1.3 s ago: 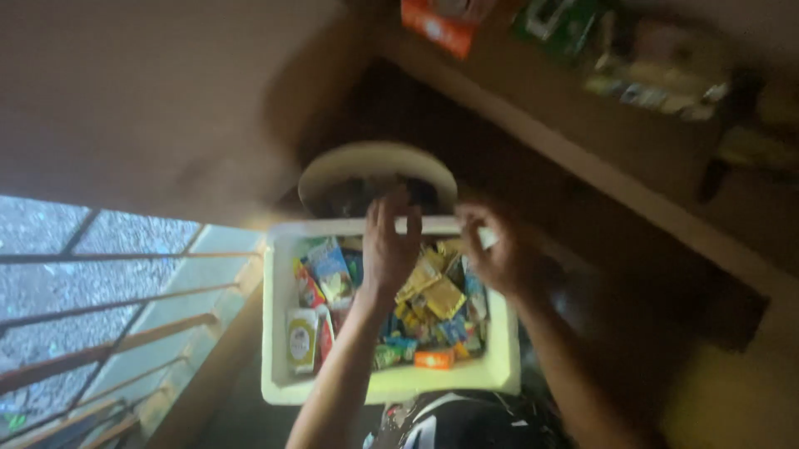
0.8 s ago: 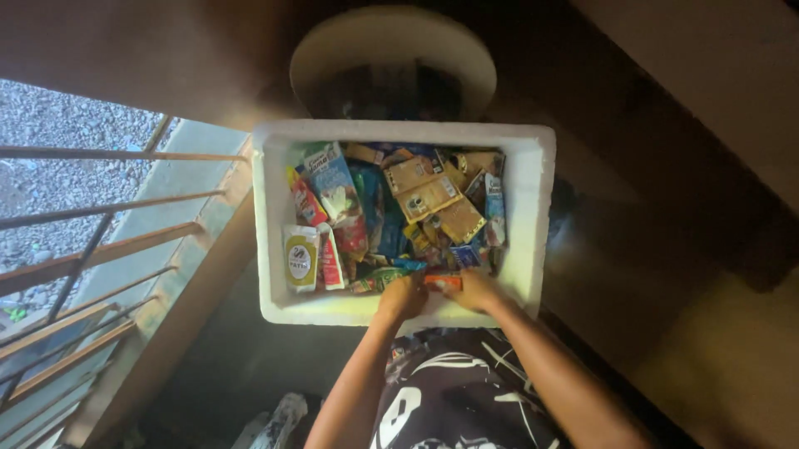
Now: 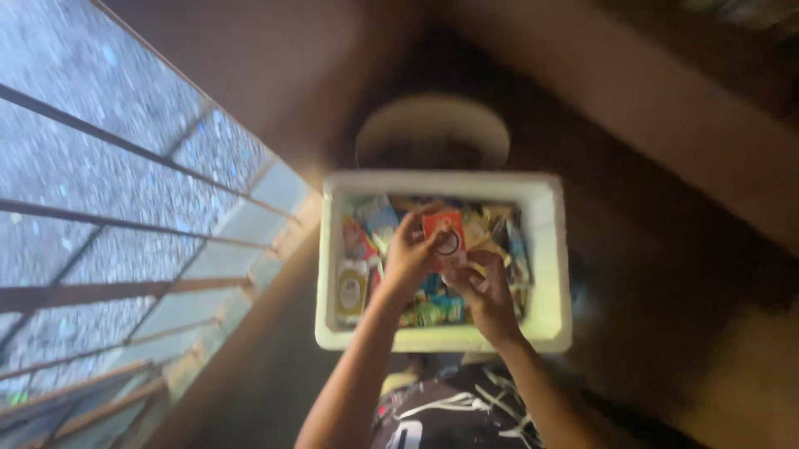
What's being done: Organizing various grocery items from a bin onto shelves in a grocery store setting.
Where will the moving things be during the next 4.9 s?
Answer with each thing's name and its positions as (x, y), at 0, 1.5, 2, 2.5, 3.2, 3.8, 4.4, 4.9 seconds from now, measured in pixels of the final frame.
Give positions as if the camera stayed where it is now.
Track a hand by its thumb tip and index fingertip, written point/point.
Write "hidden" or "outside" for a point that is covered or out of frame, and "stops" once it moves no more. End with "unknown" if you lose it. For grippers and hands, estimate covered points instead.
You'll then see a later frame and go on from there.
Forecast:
orange soap box: (444, 238) hidden hidden (721, 37) outside outside stops
white and red Silver Swan soy sauce pouch: (373, 282) hidden hidden hidden hidden hidden (372, 286) (386, 293)
right hand: (450, 273)/(467, 255) (652, 138)/outside (738, 236)/outside (589, 109)/(628, 22) outside (509, 134)/(521, 101) (392, 302)/(396, 290) (394, 308)/(398, 305)

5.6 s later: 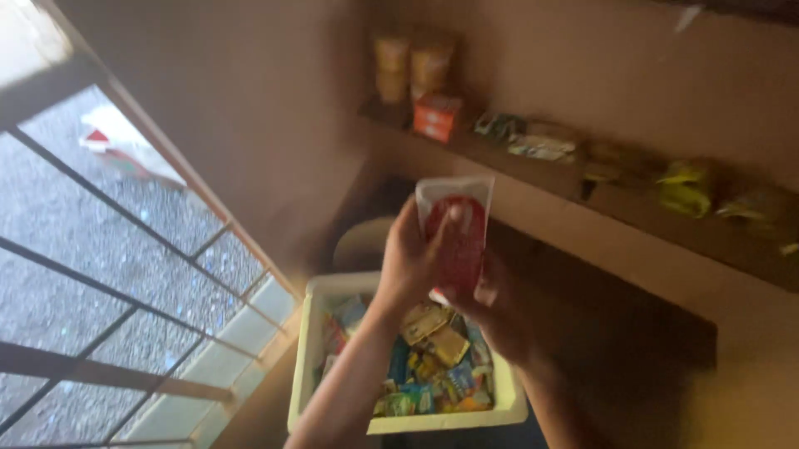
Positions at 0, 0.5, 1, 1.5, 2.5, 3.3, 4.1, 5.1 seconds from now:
white and red Silver Swan soy sauce pouch: (454, 239) (650, 142) (641, 125) (475, 156) outside outside hidden hidden
left hand: (454, 209)/(455, 197) (608, 144)/(530, 75) (594, 122)/(601, 93) (449, 160)/(478, 128) outside outside (434, 216)/(437, 204) (352, 414)/(329, 395)
right hand: (450, 288)/(449, 243) (588, 226)/(601, 157) (589, 213)/(614, 150) (488, 221)/(504, 196) outside outside (505, 220)/(510, 209) (358, 415)/(364, 412)

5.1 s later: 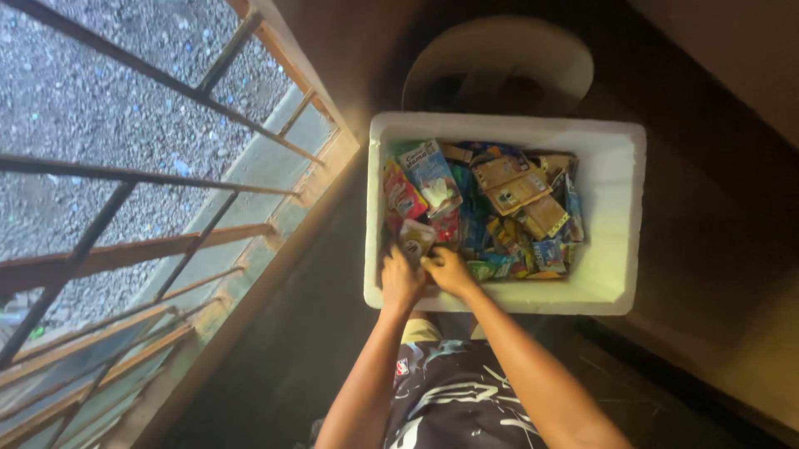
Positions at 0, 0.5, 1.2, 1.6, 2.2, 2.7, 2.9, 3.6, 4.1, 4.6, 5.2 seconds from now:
white and yellow-green patis pouch: (416, 241) (478, 251) (489, 253) stops
red and yellow Datu Puti pouch: hidden (418, 249) (423, 251) (427, 251) outside hidden hidden hidden hidden hidden hidden
left hand: (422, 264)/(394, 239) (422, 262)/(401, 242) (426, 266)/(417, 255) (408, 248)/(402, 248) unknown
right hand: (423, 259)/(427, 253) (476, 255)/(484, 253) (406, 249)/(424, 242) (429, 251)/(426, 250) outside unknown

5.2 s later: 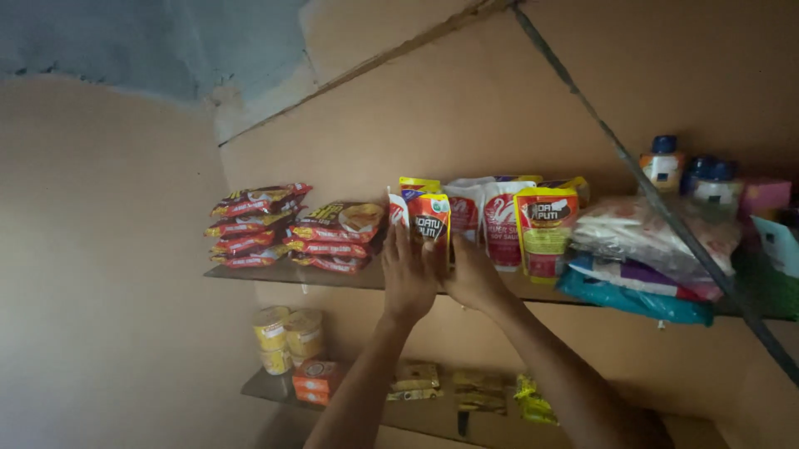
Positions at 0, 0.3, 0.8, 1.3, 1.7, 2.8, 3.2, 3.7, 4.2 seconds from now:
red and yellow Datu Puti pouch: (429, 228) (429, 234) (397, 283) stops
left hand: (429, 246)/(397, 222) (440, 259)/(398, 228) (355, 409)/(341, 381) outside outside outside outside/(108, 423) outside/(140, 409) outside/(163, 439)
right hand: (430, 260)/(440, 238) (436, 266)/(445, 238) (389, 424)/(398, 387) outside outside outside outside outside outside

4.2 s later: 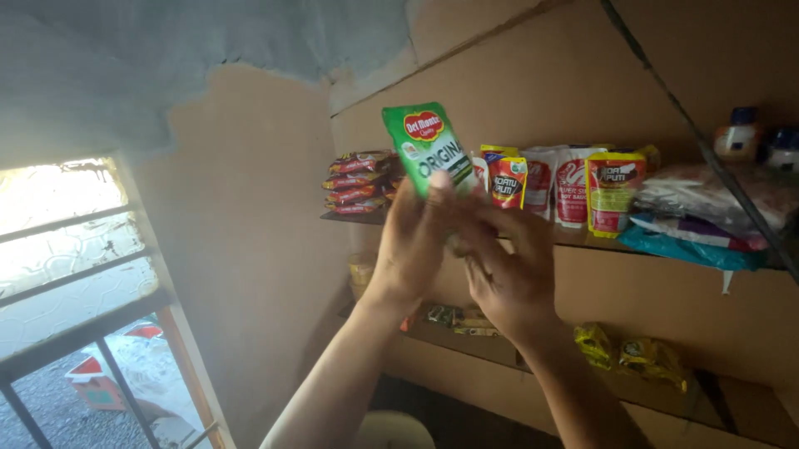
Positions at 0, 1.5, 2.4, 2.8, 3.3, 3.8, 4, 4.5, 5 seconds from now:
green Del Monte tomato sauce pouch: (432, 168) (540, 192) (553, 167) (476, 177) stops
blue Bear Brand milk powder pack: outside outside outside outside outside outside outside outside (352, 414)
left hand: (441, 176)/(462, 174) (531, 216)/(515, 187) (543, 206)/(510, 177) (512, 253)/(486, 218) outside outside outside outside (336, 406)/(349, 405)
right hand: (461, 236)/(460, 208) (554, 227)/(576, 218) (548, 203)/(564, 193) (534, 251)/(538, 234) outside outside outside outside outside/(382, 436)

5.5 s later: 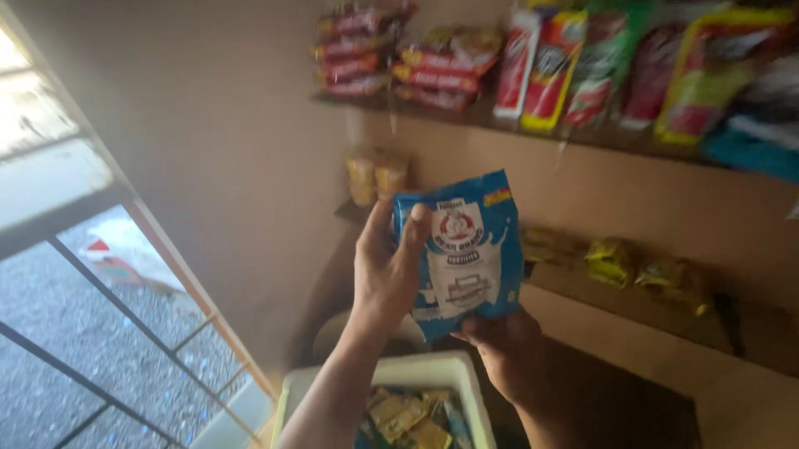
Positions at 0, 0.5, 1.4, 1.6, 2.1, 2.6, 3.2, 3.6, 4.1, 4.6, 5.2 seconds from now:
blue Bear Brand milk powder pack: (459, 254) (507, 232) (395, 250) (396, 270) (503, 373) (719, 425) outside outside outside outside hidden
left hand: (420, 212)/(424, 204) (452, 198)/(415, 153) (389, 255)/(390, 229) (364, 265)/(384, 253) (474, 364)/(475, 348) (683, 425)/(675, 400) outside/(792, 354) (787, 406)/(785, 369) (780, 393)/(784, 362) outside outside
right hand: (470, 322)/(465, 290) (503, 288)/(545, 245) (403, 354)/(412, 290) (433, 312)/(466, 254) (529, 417)/(549, 384) outside outside outside outside outside outside

